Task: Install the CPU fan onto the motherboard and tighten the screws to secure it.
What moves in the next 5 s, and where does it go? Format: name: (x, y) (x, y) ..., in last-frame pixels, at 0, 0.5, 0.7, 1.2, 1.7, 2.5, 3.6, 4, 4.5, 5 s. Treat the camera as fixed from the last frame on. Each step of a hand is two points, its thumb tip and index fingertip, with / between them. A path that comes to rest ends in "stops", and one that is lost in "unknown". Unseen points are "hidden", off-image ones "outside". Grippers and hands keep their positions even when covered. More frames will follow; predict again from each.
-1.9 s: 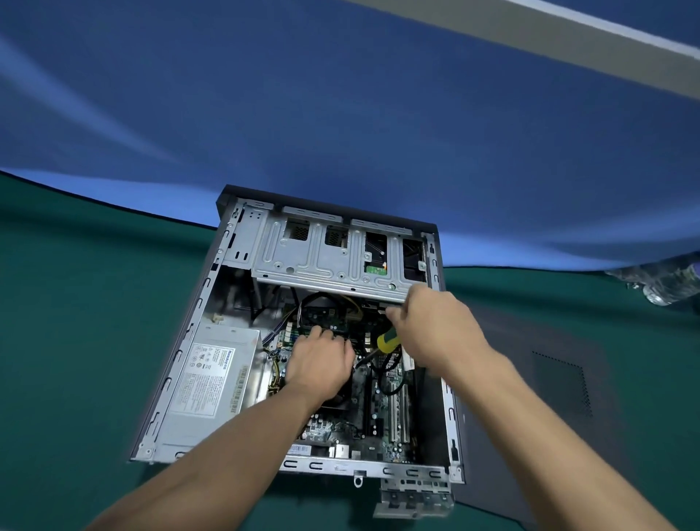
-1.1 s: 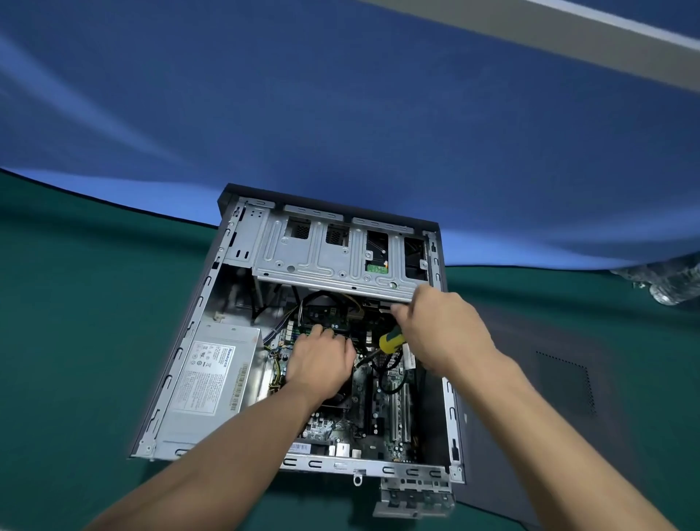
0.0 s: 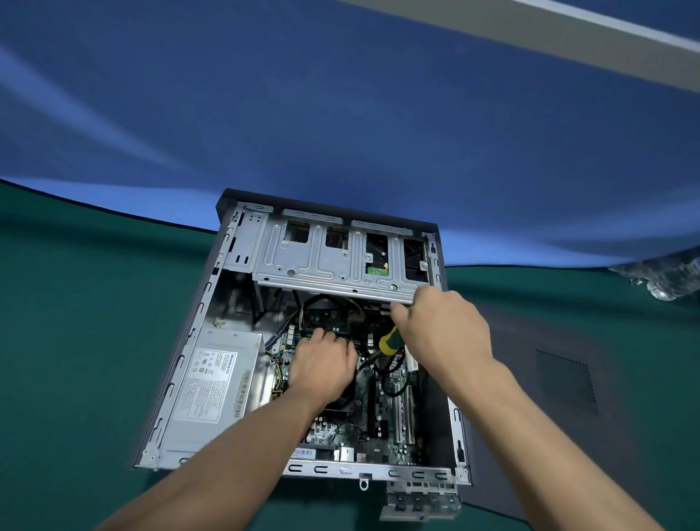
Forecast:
right hand: (396, 298)/(416, 312) (400, 321)/(416, 321) (387, 319)/(404, 316) (394, 311)/(415, 311) (402, 305)/(423, 310) (396, 297)/(417, 306) (400, 292)/(420, 308) (387, 306)/(404, 304) (393, 299)/(411, 309) (402, 304)/(422, 316)

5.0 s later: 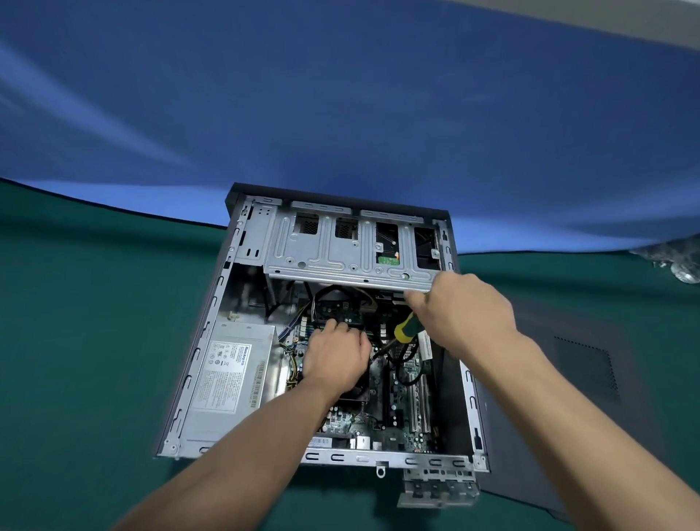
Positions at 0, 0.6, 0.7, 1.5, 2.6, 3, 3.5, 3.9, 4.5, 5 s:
green and yellow screwdriver: (404, 332) (419, 347) (420, 354) (411, 363) (406, 369) (400, 364) (408, 361) (408, 364) (399, 367) (398, 366)
right hand: (414, 292)/(435, 304) (441, 301)/(451, 312) (441, 310)/(451, 319) (429, 315)/(441, 325) (408, 310)/(451, 340) (405, 305)/(436, 331) (422, 303)/(447, 330) (413, 306)/(443, 331) (413, 345)/(408, 332) (396, 317)/(417, 321)

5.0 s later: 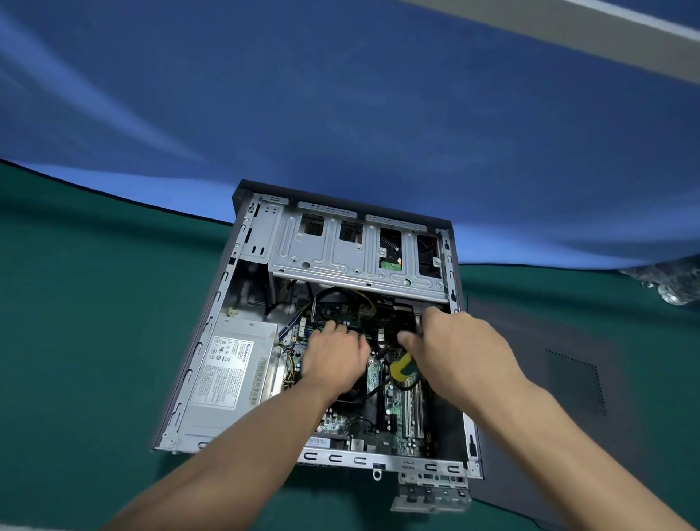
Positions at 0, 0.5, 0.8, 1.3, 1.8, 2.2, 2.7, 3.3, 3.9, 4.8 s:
right hand: (401, 322)/(420, 327) (390, 339)/(399, 324) (396, 329)/(409, 325) (402, 332)/(411, 326) (398, 341)/(409, 327) (395, 315)/(413, 317) (392, 332)/(406, 325) (386, 318)/(402, 317) (392, 334)/(397, 314) (392, 334)/(399, 316)

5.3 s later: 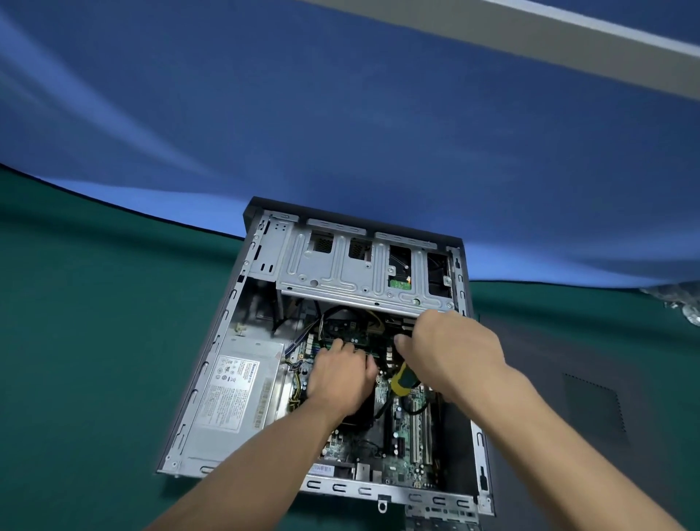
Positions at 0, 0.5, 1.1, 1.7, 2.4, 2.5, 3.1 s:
green and yellow screwdriver: (401, 384) (407, 386) (402, 392) (416, 337) (348, 340) (348, 342) (340, 347)
left hand: (366, 351)/(354, 362) (368, 351)/(355, 360) (369, 349)/(355, 359) (367, 355)/(361, 361) (376, 367)/(364, 364) (378, 365)/(363, 366) (381, 365)/(370, 363)
right hand: (399, 332)/(424, 351) (401, 353)/(417, 341) (395, 354)/(413, 346) (442, 294)/(450, 312) (361, 301)/(374, 314) (358, 303)/(371, 316) (340, 311)/(364, 317)

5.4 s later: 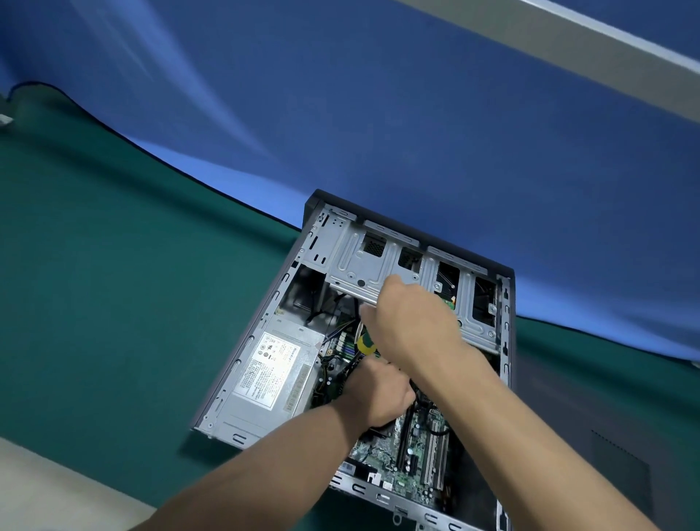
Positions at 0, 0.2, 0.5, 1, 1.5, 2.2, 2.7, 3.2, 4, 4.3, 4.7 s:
green and yellow screwdriver: (366, 344) (366, 343) (372, 342) (372, 345) (375, 345) (362, 348) (371, 343) (373, 343) (378, 340) (374, 335) (392, 338)
left hand: (409, 379)/(402, 372) (418, 405)/(399, 405) (407, 400)/(399, 395) (405, 415)/(392, 406) (408, 376)/(401, 369) unknown
right hand: (367, 302)/(384, 295) (366, 298)/(383, 300) (376, 299)/(389, 303) (376, 321)/(385, 308) (374, 298)/(401, 314) (354, 310)/(373, 302) (379, 299)/(395, 307) (371, 313)/(385, 299) (377, 289)/(407, 303) (371, 299)/(381, 296) (397, 290)/(423, 310)

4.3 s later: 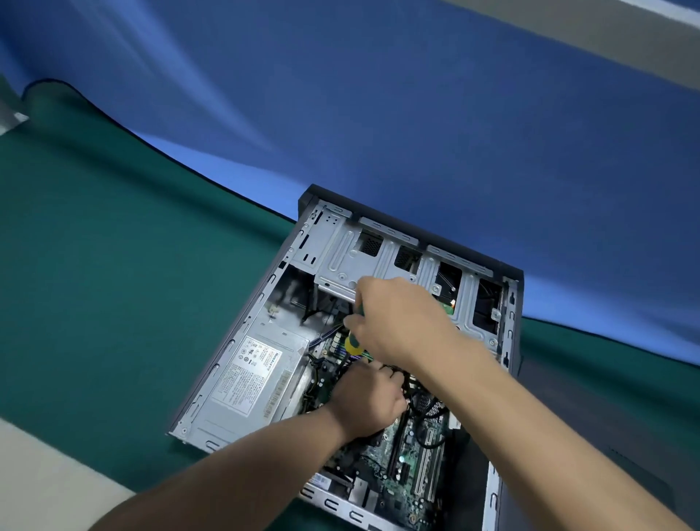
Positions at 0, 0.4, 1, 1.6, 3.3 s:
green and yellow screwdriver: (354, 345) (373, 349) (442, 365) (368, 407) (332, 398)
left hand: (400, 390)/(394, 371) (397, 390)/(390, 385) (399, 390)/(393, 387) (372, 399)/(384, 378) (362, 377)/(355, 375)
right hand: (352, 306)/(364, 304) (382, 297)/(408, 320) (492, 334)/(503, 361) (402, 370)/(408, 382) (332, 375)/(357, 355)

